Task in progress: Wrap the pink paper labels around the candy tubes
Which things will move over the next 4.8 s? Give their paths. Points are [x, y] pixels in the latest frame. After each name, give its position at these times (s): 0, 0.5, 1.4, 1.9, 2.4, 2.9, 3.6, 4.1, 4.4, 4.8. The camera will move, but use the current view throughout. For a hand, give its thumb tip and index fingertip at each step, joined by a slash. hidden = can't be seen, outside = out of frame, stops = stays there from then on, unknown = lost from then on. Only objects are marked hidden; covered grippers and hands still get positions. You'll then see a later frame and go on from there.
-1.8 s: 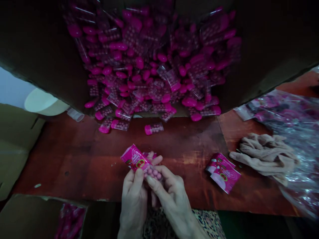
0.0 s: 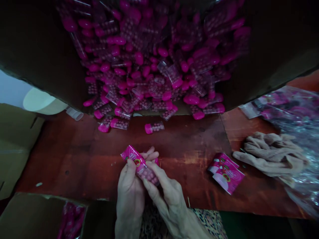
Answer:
clear candy tube with pink cap: [147, 173] [155, 172] [152, 170] [151, 172] [146, 175] [149, 174] [142, 174] [144, 173] [148, 178] [149, 178]
pink printed label sleeve: [134, 159] [140, 155] [138, 156] [137, 158] [132, 166] [135, 162] [131, 163] [136, 158] [143, 160] [141, 163]
left hand: [131, 157]/[145, 155] [147, 161]/[157, 156] [144, 165]/[151, 155] [143, 168]/[155, 158] [129, 166]/[145, 157] [141, 169]/[149, 158] [129, 166]/[148, 161] [135, 160]/[145, 156] [141, 164]/[157, 162] [140, 168]/[154, 164]
right hand: [148, 183]/[144, 163] [155, 177]/[155, 167] [150, 177]/[153, 164] [147, 184]/[151, 165] [148, 183]/[145, 173] [147, 181]/[143, 168] [141, 181]/[136, 176] [148, 185]/[146, 162] [145, 194]/[151, 164] [150, 189]/[153, 170]

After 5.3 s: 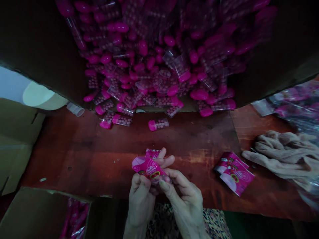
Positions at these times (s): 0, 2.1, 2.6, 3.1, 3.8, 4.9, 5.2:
pink printed label sleeve: [154, 155] [154, 155] [151, 156] [158, 156] [154, 162] [153, 162] [142, 160]
right hand: [160, 179]/[157, 176] [310, 151]/[297, 144] [155, 166]/[155, 168] [173, 167]/[170, 159] [166, 182]/[162, 187] [169, 175]/[160, 174] [160, 152]/[153, 150]

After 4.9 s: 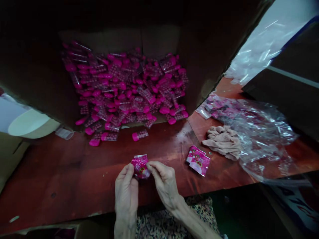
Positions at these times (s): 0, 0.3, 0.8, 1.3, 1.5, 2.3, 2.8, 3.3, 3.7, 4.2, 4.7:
clear candy tube with pink cap: [140, 135] [140, 135] [146, 143] [148, 158] [150, 160] [155, 165] [157, 165] [162, 165] [160, 167] [162, 168] [156, 171]
pink printed label sleeve: [140, 167] [130, 168] [121, 160] [129, 158] [130, 157] [136, 155] [133, 157] [138, 157] [138, 159] [144, 156] [140, 157]
left hand: [134, 164]/[136, 164] [131, 162]/[130, 162] [119, 153]/[117, 155] [127, 149]/[129, 151] [133, 149]/[131, 152] [143, 150]/[144, 154] [148, 156]/[144, 151] [155, 157]/[152, 156] [150, 158]/[152, 157] [157, 159]/[156, 158] [151, 157]/[152, 155]
right hand: [149, 166]/[143, 169] [141, 151]/[136, 151] [144, 146]/[144, 141] [146, 159]/[148, 151] [148, 162]/[150, 153] [156, 165]/[155, 158] [155, 167]/[154, 159] [158, 168]/[158, 159] [153, 170]/[156, 162] [159, 169]/[161, 155] [150, 174]/[153, 163]

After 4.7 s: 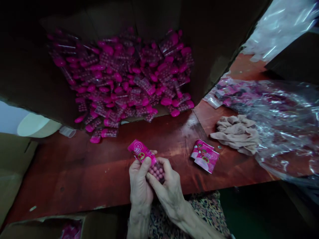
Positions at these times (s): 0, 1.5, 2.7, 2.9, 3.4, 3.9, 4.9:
pink printed label sleeve: [142, 153] [150, 154] hidden hidden hidden hidden hidden
pink printed label sleeve: [141, 162] [141, 162] [141, 162] [143, 161] [160, 157] [155, 161] [134, 152]
clear candy tube with pink cap: [174, 110] [174, 110] [174, 110] [174, 110] [174, 110] [174, 110] [165, 128]
left hand: [149, 156]/[150, 153] [159, 160]/[166, 162] [64, 202]/[71, 198] [112, 175]/[113, 172] [143, 164]/[148, 162] [155, 161]/[153, 159] [131, 148]/[128, 147]
right hand: [149, 172]/[152, 161] [159, 171]/[156, 172] [159, 165]/[156, 163] [141, 166]/[141, 171] [168, 162]/[162, 159] [158, 170]/[157, 165] [172, 136]/[163, 124]

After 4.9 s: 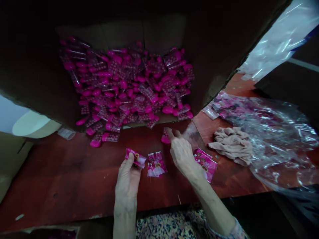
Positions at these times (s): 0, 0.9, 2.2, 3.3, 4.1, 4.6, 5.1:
pink printed label sleeve: [136, 158] [137, 158] [147, 157] [151, 156] [154, 155] [112, 171] hidden
clear candy tube with pink cap: [166, 135] [174, 147] [165, 166] [168, 165] [165, 165] [125, 174] hidden
left hand: [133, 154]/[131, 152] [134, 152]/[133, 154] [145, 153]/[147, 154] [162, 157]/[164, 157] [158, 160]/[163, 166] [117, 182]/[126, 179] [129, 175]/[129, 172]
right hand: [173, 144]/[165, 131] [167, 150]/[170, 145] [160, 166]/[161, 159] [160, 170]/[167, 153] [161, 172]/[166, 168] [187, 160]/[189, 152] [213, 143]/[219, 139]

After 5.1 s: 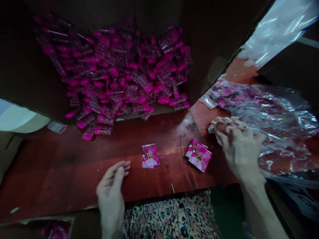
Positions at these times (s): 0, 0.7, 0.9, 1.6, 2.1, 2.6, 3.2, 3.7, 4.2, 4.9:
pink printed label sleeve: [150, 155] [148, 154] [147, 154] [127, 153] [116, 147] [113, 145] [116, 142] [105, 147] [117, 144] [126, 137]
clear candy tube with pink cap: [148, 113] [148, 113] [148, 113] [148, 113] [148, 114] [152, 124] [133, 146] [130, 148] [128, 159] [140, 154]
left hand: [121, 167]/[121, 164] [144, 157]/[143, 154] [147, 154]/[144, 151] [126, 147]/[125, 147] [111, 143]/[110, 143] [109, 141]/[109, 141] [111, 137]/[112, 138] [100, 143]/[100, 143] [113, 139]/[118, 143] [131, 141]/[126, 139]
right hand: [209, 132]/[215, 128] [154, 159]/[148, 155] [154, 159]/[153, 153] [139, 143]/[138, 146] [148, 119]/[143, 115] [146, 125]/[150, 122] [139, 146]/[140, 143] [133, 151]/[127, 143] [130, 162]/[122, 151] [141, 155]/[136, 146]

